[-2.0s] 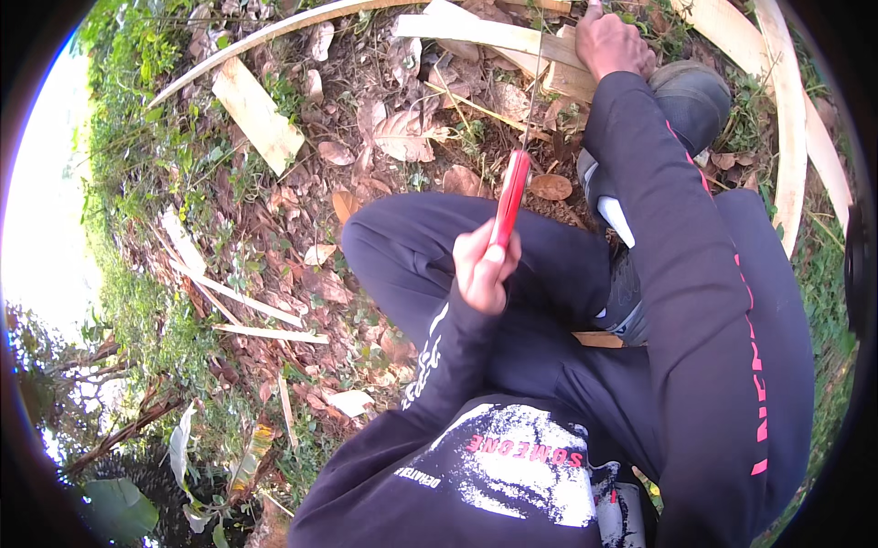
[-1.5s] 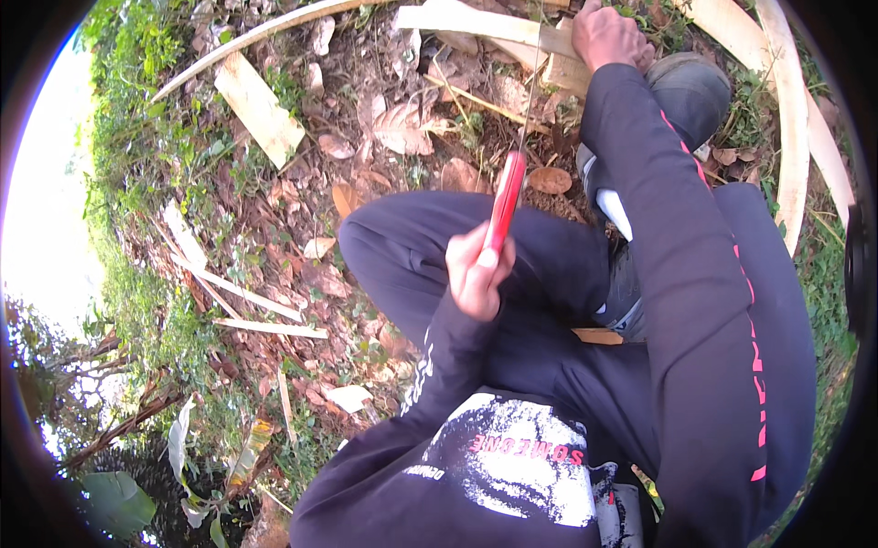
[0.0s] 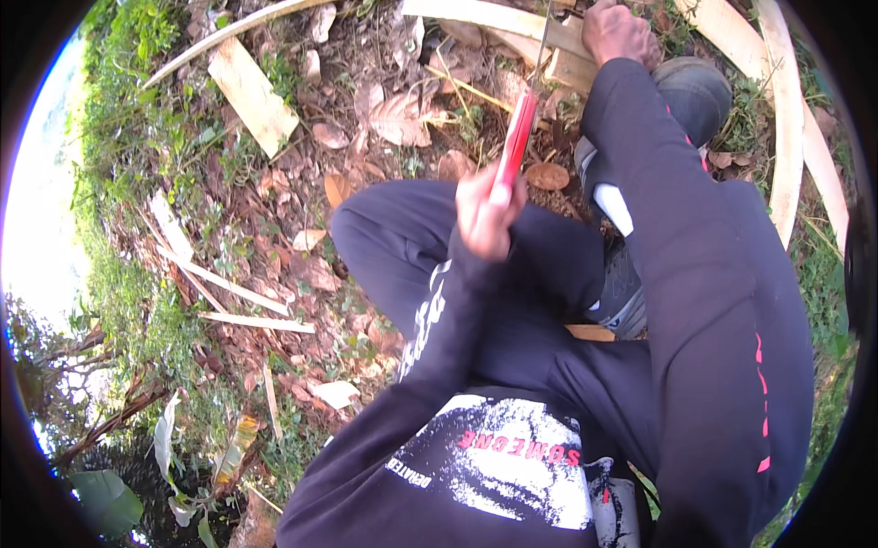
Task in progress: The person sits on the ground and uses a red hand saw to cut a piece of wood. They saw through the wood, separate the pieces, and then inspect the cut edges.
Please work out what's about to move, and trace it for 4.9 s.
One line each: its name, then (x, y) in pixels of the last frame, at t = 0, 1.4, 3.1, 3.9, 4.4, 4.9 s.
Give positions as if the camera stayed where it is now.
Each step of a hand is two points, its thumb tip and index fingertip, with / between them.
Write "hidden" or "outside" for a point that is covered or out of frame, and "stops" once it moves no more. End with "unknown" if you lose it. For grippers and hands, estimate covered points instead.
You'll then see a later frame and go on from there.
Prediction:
hand saw with red handle: (531, 90) (549, 25) (567, 111) (574, 71) (573, 73) (554, 93)
short pale wood strip: (494, 15) (498, 11) outside (520, 2) outside outside
left hand: (504, 186)/(526, 185) (534, 88)/(554, 109) (536, 184)/(554, 193) (534, 185)/(558, 192) (539, 160)/(558, 204) (537, 156)/(543, 208)
right hand: outside/(614, 24) outside/(611, 24) outside/(636, 18) outside/(635, 13) outside/(631, 18) outside/(620, 8)

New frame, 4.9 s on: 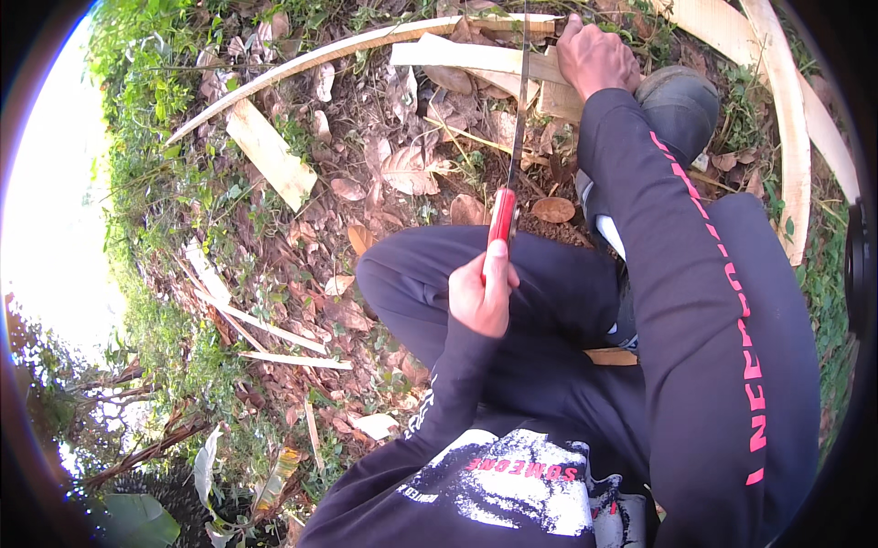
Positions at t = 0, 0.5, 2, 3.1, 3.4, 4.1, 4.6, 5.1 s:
hand saw with red handle: (514, 167) (510, 162) (511, 167) (520, 137) (524, 177) (532, 79) (504, 170) (481, 217)
short pale wood strip: (476, 58) (480, 63) (486, 74) (486, 61) (492, 56) (493, 53) (477, 71) (473, 74)
left hand: (500, 230)/(515, 269) (496, 202)/(512, 243) (502, 217)/(510, 250) (510, 194)/(524, 236) (504, 229)/(519, 273) (518, 134)/(531, 185) (491, 212)/(507, 252) (471, 255)/(483, 287)
right hand: (575, 20)/(586, 46) (571, 20)/(588, 48) (574, 47)/(591, 64) (587, 44)/(591, 62) (587, 34)/(591, 55) (576, 32)/(581, 50) (563, 47)/(568, 65) (554, 51)/(574, 60)

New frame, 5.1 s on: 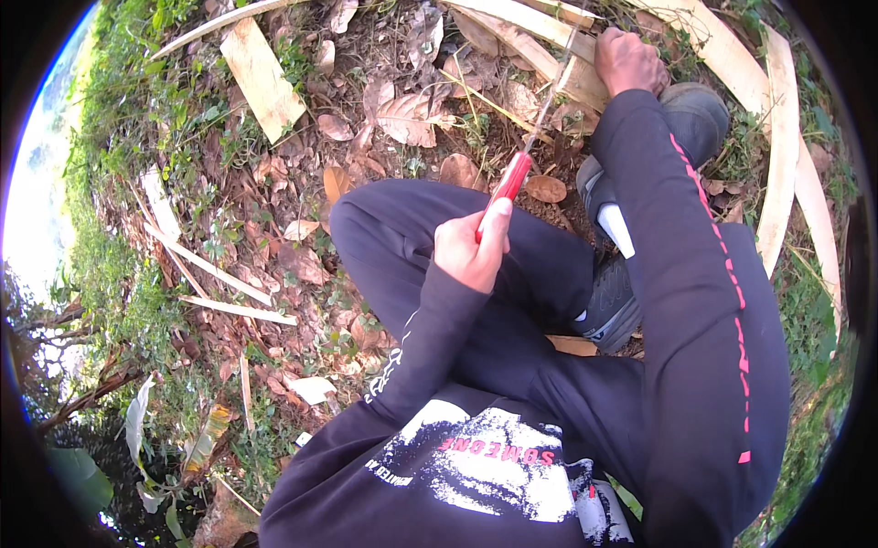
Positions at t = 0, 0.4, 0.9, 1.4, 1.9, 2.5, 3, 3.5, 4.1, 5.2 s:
hand saw with red handle: (531, 144) (519, 149) (533, 125) (561, 53) (381, 246) (381, 251) (482, 177) (549, 79) (566, 84) (533, 49)
short pale wood strip: (528, 19) (535, 26) (544, 35) (534, 9) (529, 24) (523, 46) (521, 29) (521, 15) stops
left hand: (514, 181)/(510, 223) (498, 208)/(495, 251) (517, 171)/(512, 208) (535, 135)/(527, 169) (348, 352)/(378, 375) (394, 366)/(407, 359) (464, 284)/(475, 288) (512, 165)/(527, 193) (543, 181)/(542, 189) (541, 145)/(531, 153)
right hand: (620, 24)/(628, 41) (614, 40)/(627, 51) (609, 43)/(622, 54) (619, 41)/(625, 56) (624, 52)/(636, 58) (609, 102)/(612, 81) (618, 59)/(618, 51) (611, 13)/(623, 38) (614, 23)/(622, 42) (616, 20)/(622, 40)

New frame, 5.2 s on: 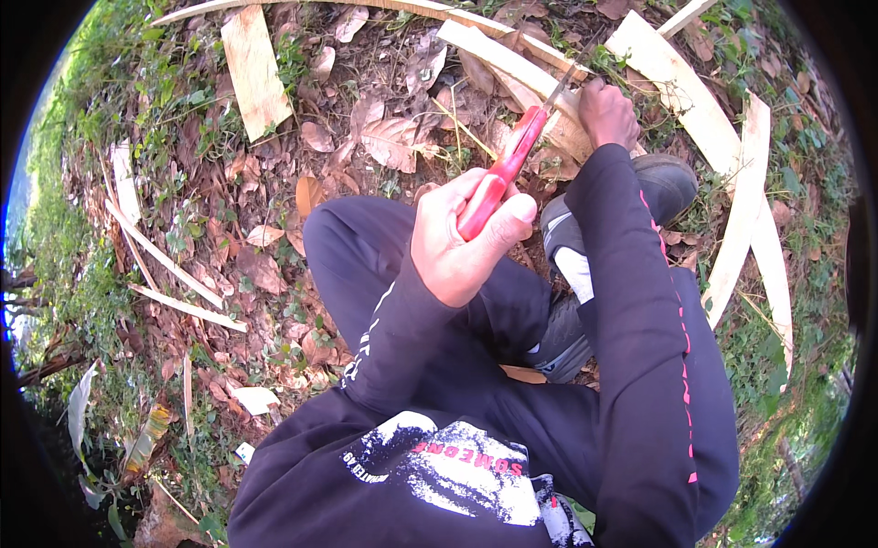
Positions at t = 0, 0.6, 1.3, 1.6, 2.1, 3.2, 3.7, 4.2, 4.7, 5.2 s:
hand saw with red handle: (539, 116) (319, 82) (435, 97) (502, 110) (543, 139) (554, 96) outside (370, 26) stops
short pale wood strip: (508, 62) (514, 81) (528, 100) (525, 89) (518, 76) (529, 63) (538, 64) (539, 62) (546, 72) hidden
left hand: (533, 206)/(519, 208) (168, 390)/(276, 252) (326, 402)/(386, 344) (418, 335)/(452, 312) (483, 241)/(502, 251) (533, 153)/(542, 176) outside/(568, 7) outside (549, 72)/(557, 43) unknown
right hand: (602, 80)/(602, 97) (570, 131)/(586, 113) (592, 139)/(588, 125) (600, 137)/(591, 121) (605, 89)/(609, 107) (625, 81)/(616, 102) (633, 82)/(618, 102) (628, 79)/(614, 102) (626, 76)/(616, 95) unknown

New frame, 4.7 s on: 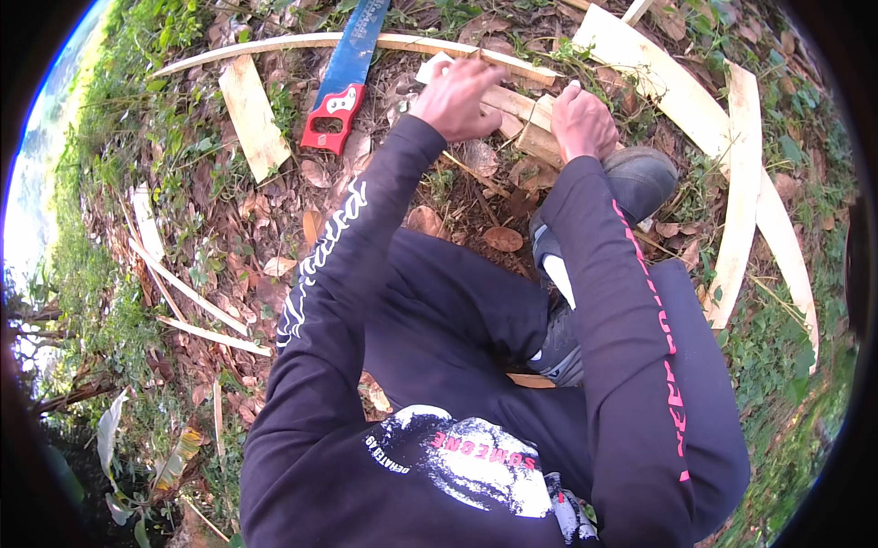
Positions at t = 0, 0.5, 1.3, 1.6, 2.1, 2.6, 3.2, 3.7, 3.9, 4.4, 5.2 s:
short pale wood strip: (501, 99) outside hidden hidden hidden (458, 244) (450, 297) (440, 298) (440, 296) (461, 282) (445, 309)
pale wood piece: hidden (819, 125) hidden hidden hidden (666, 247) (645, 222) (624, 240) stops
left hand: (500, 101)/(504, 71) outside unknown
right hand: (579, 87)/(575, 105) (685, 32)/outside unknown

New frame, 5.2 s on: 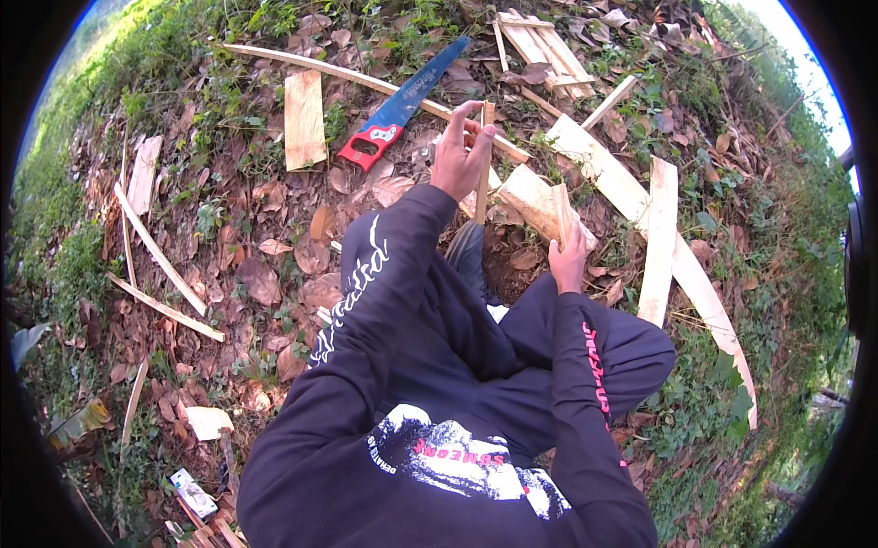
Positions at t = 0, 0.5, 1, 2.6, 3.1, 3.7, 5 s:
short pale wood strip: (484, 162) (483, 165) (483, 167) (520, 211) (522, 209) (513, 213) (538, 219)
left hand: (492, 130)/(481, 107) (483, 127)/(473, 113) (483, 131)/(473, 118) (525, 168)/(518, 160) (523, 168)/(518, 163) (519, 170)/(518, 166) (549, 197)/(555, 173)

